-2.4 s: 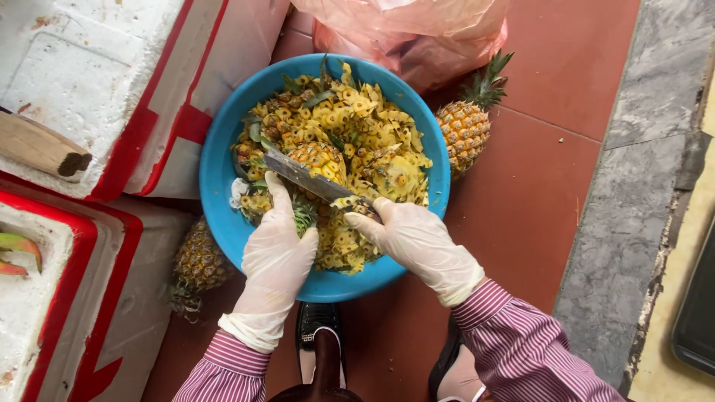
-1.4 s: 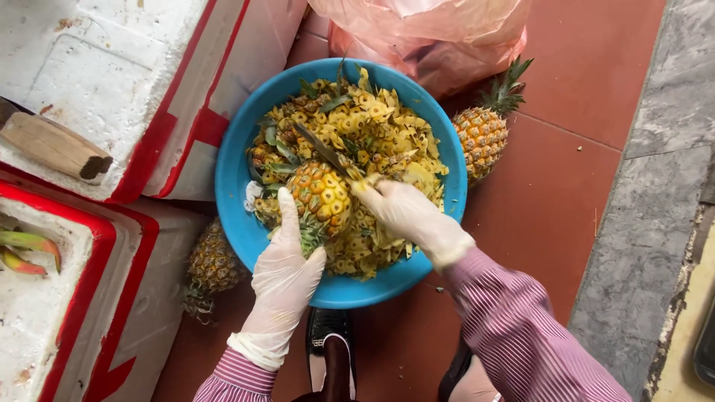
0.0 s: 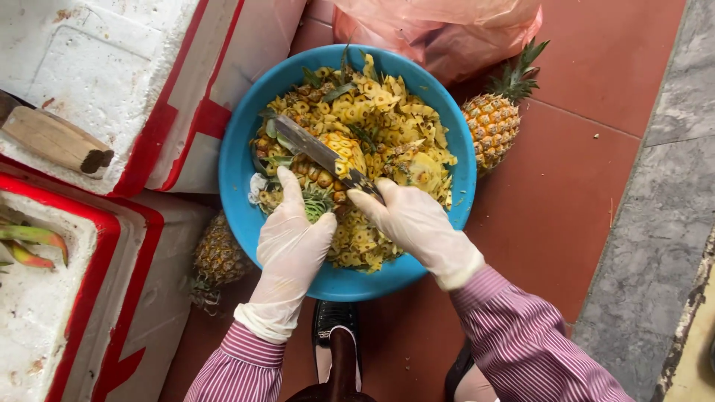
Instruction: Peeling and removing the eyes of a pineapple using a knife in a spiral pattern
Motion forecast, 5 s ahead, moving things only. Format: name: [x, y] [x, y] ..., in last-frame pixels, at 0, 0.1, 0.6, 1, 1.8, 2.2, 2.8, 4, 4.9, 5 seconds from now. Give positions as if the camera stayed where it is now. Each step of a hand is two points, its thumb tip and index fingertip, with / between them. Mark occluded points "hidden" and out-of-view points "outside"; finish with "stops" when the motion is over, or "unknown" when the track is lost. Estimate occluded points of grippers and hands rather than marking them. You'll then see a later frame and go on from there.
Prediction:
partly peeled pineapple: [330, 170] [323, 170] [320, 182] [313, 184] [308, 196] [312, 174] [318, 180] [316, 181] [325, 174] [323, 174]
dark-bladed knife with brown handle: [352, 178] [348, 178] [355, 169] [364, 178] [354, 175] [358, 203] [350, 172] [378, 209] [337, 178] [335, 177]
left hand: [320, 218]/[277, 167] [321, 219]/[277, 170] [321, 227]/[278, 174] [312, 233]/[271, 179] [297, 246]/[257, 191] [303, 213]/[261, 170] [315, 220]/[269, 177] [324, 219]/[271, 163] [323, 219]/[282, 174] [325, 218]/[280, 175]
right hand: [350, 200]/[384, 217] [349, 195]/[382, 212] [346, 181]/[378, 209] [365, 192]/[394, 223] [352, 174]/[375, 213] [373, 212]/[385, 248] [343, 191]/[377, 210] [391, 230]/[405, 248] [335, 196]/[369, 213] [333, 193]/[363, 207]

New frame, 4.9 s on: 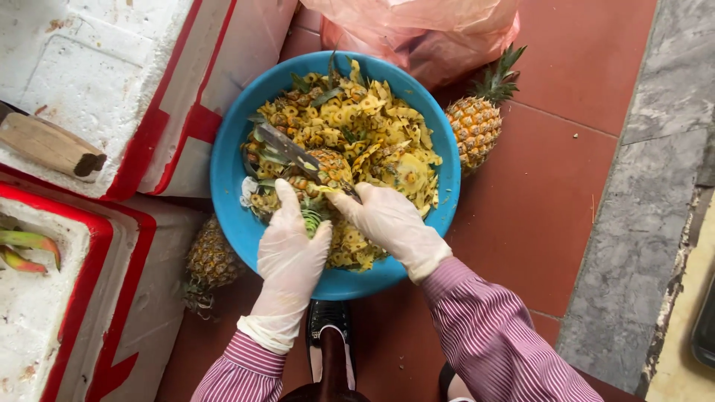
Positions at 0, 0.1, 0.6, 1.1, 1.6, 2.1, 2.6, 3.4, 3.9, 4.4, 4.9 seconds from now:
partly peeled pineapple: [318, 179] [316, 179] [308, 190] [303, 199] [302, 201] [305, 186] [307, 187] [307, 186] [306, 190] [306, 193] [295, 201]
dark-bladed knife with brown handle: [330, 182] [327, 181] [330, 171] [338, 182] [340, 181] [361, 220] [399, 229] [333, 181] [345, 194] [346, 175] [343, 198]
left hand: [317, 222]/[276, 180] [319, 222]/[274, 181] [308, 227]/[269, 182] [304, 236]/[265, 192] [301, 248]/[261, 203] [303, 223]/[261, 180] [305, 221]/[260, 177] [307, 220]/[266, 181] [305, 222]/[265, 183] [305, 228]/[265, 188] [288, 240]/[250, 194]
right hand: [328, 200]/[361, 216] [326, 196]/[356, 210] [330, 185]/[359, 210] [340, 192]/[371, 224] [344, 194]/[365, 225] [371, 211]/[373, 260] [404, 229]/[391, 277] [325, 197]/[354, 216] [347, 208]/[372, 228] [337, 184]/[360, 214] [341, 211]/[368, 235]

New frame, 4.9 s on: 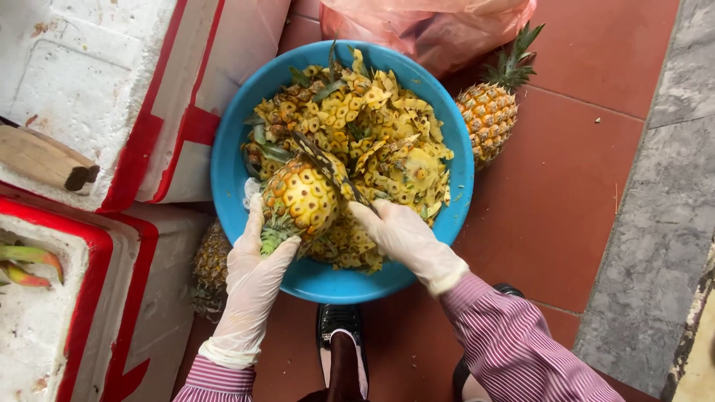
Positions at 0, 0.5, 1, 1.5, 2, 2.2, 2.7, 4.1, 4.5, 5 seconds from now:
partly peeled pineapple: [301, 199] [297, 204] [299, 189] [309, 178] [306, 189] [301, 193] [311, 197] [317, 190] [315, 193] [312, 195]
dark-bladed knife with brown handle: [351, 193] [345, 189] [362, 188] [339, 192] [347, 186] [355, 174] [380, 197] [344, 175] [354, 185] [388, 204]
left hand: [295, 240]/[253, 193] [286, 246]/[251, 203] [287, 225]/[253, 188] [309, 215]/[262, 191] [307, 219]/[262, 194] [303, 228]/[259, 200] [309, 222]/[263, 191] [319, 232]/[272, 189] [317, 236]/[270, 191] [308, 235]/[265, 194]
right hand: [350, 207]/[378, 231] [349, 202]/[373, 231] [365, 187]/[372, 230] [339, 212]/[373, 227] [344, 200]/[376, 220] [349, 171]/[371, 207] [394, 206]/[397, 243] [340, 189]/[368, 204] [354, 196]/[385, 218] [386, 193]/[387, 241]

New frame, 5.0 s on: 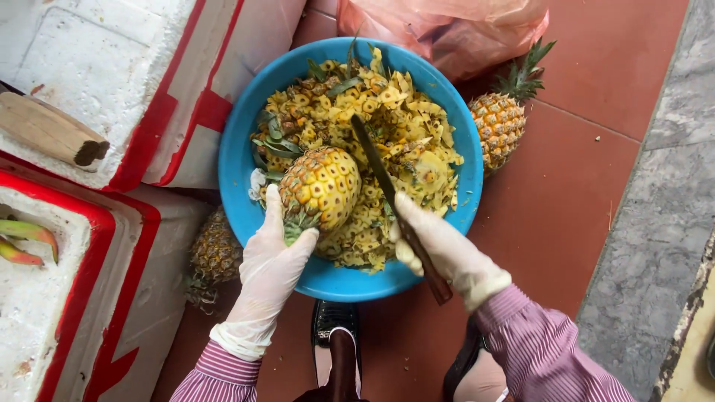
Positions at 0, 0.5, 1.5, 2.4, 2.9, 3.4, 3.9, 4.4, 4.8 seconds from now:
partly peeled pineapple: [317, 190] [327, 179] [318, 193] [311, 202] [276, 216] [314, 190] [322, 190] [321, 186] [324, 183]
dark-bladed knife with brown handle: [394, 204] [368, 221] [376, 209] [364, 178] [387, 211] [400, 205] [370, 211] [362, 220] [360, 216]
left hand: [311, 230]/[270, 185] [323, 218]/[276, 185] [312, 232]/[270, 193] [297, 247]/[263, 191] [255, 255]/[219, 211] [302, 216]/[257, 173] [314, 227]/[270, 188] stops
right hand: [394, 193]/[390, 241] [366, 241]/[398, 250] [374, 221]/[397, 243] [364, 180]/[380, 224] [398, 210]/[411, 251] [407, 216]/[412, 252] [372, 242]/[403, 245] [363, 246]/[395, 245] [360, 236]/[394, 243]

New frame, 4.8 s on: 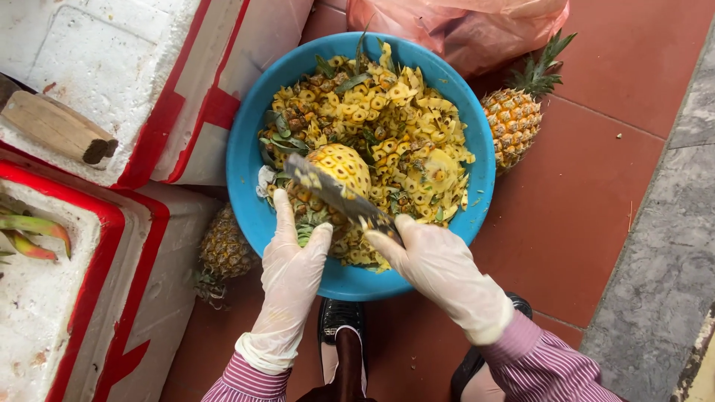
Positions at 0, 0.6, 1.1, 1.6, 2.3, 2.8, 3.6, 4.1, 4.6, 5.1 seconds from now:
partly peeled pineapple: [331, 181] [325, 188] [323, 182] [320, 191] [329, 195] [341, 184] [339, 189] [335, 188] [330, 199] [328, 207]
dark-bladed knife with brown handle: [368, 214] [360, 187] [377, 230] [372, 181] [404, 182] [387, 233] [382, 216] [390, 208] [360, 181] [367, 171]
left hand: [326, 227]/[278, 190] [324, 227]/[278, 190] [318, 214]/[275, 183] [319, 219]/[275, 186] [323, 231]/[281, 181] [346, 233]/[310, 195] [334, 240]/[290, 186] [328, 238]/[284, 186] [323, 247]/[284, 191] [318, 261]/[280, 207]
right hand: [368, 234]/[403, 242] [361, 206]/[392, 226] [383, 247]/[404, 262] [376, 200]/[398, 231] [395, 183]/[405, 220] [392, 261]/[424, 260] [382, 235]/[415, 251] [386, 219]/[417, 249] [360, 187]/[386, 219] [362, 177]/[380, 214]

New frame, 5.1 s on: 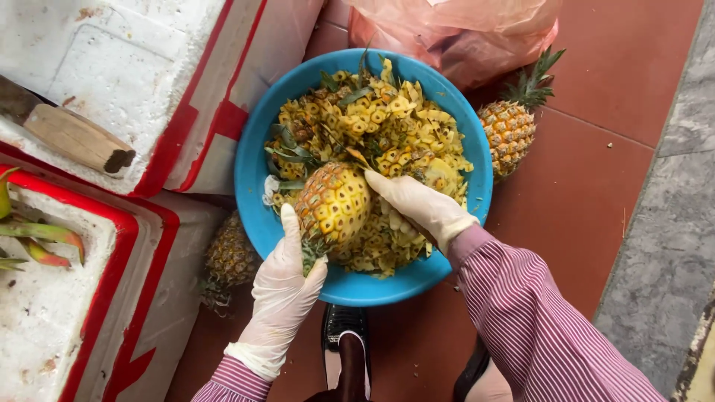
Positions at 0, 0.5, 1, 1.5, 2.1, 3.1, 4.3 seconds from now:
partly peeled pineapple: [331, 207] [334, 194] [339, 188] [338, 193] [338, 191] [336, 191] [332, 195]
dark-bladed knife with brown handle: [369, 171] [384, 223] [375, 214] [386, 223] [384, 229] [385, 226] [395, 212]
left hand: [322, 259]/[285, 206] [332, 239]/[284, 194] [341, 236]/[291, 192] [338, 240]/[287, 196] [337, 243]/[288, 198] [334, 241]/[285, 197] [326, 234]/[281, 192]
right hand: [364, 176]/[382, 213] [393, 247]/[420, 265] [378, 238]/[413, 247] [388, 247]/[421, 259] [388, 253]/[419, 257] [389, 251]/[418, 254] [404, 222]/[414, 262]

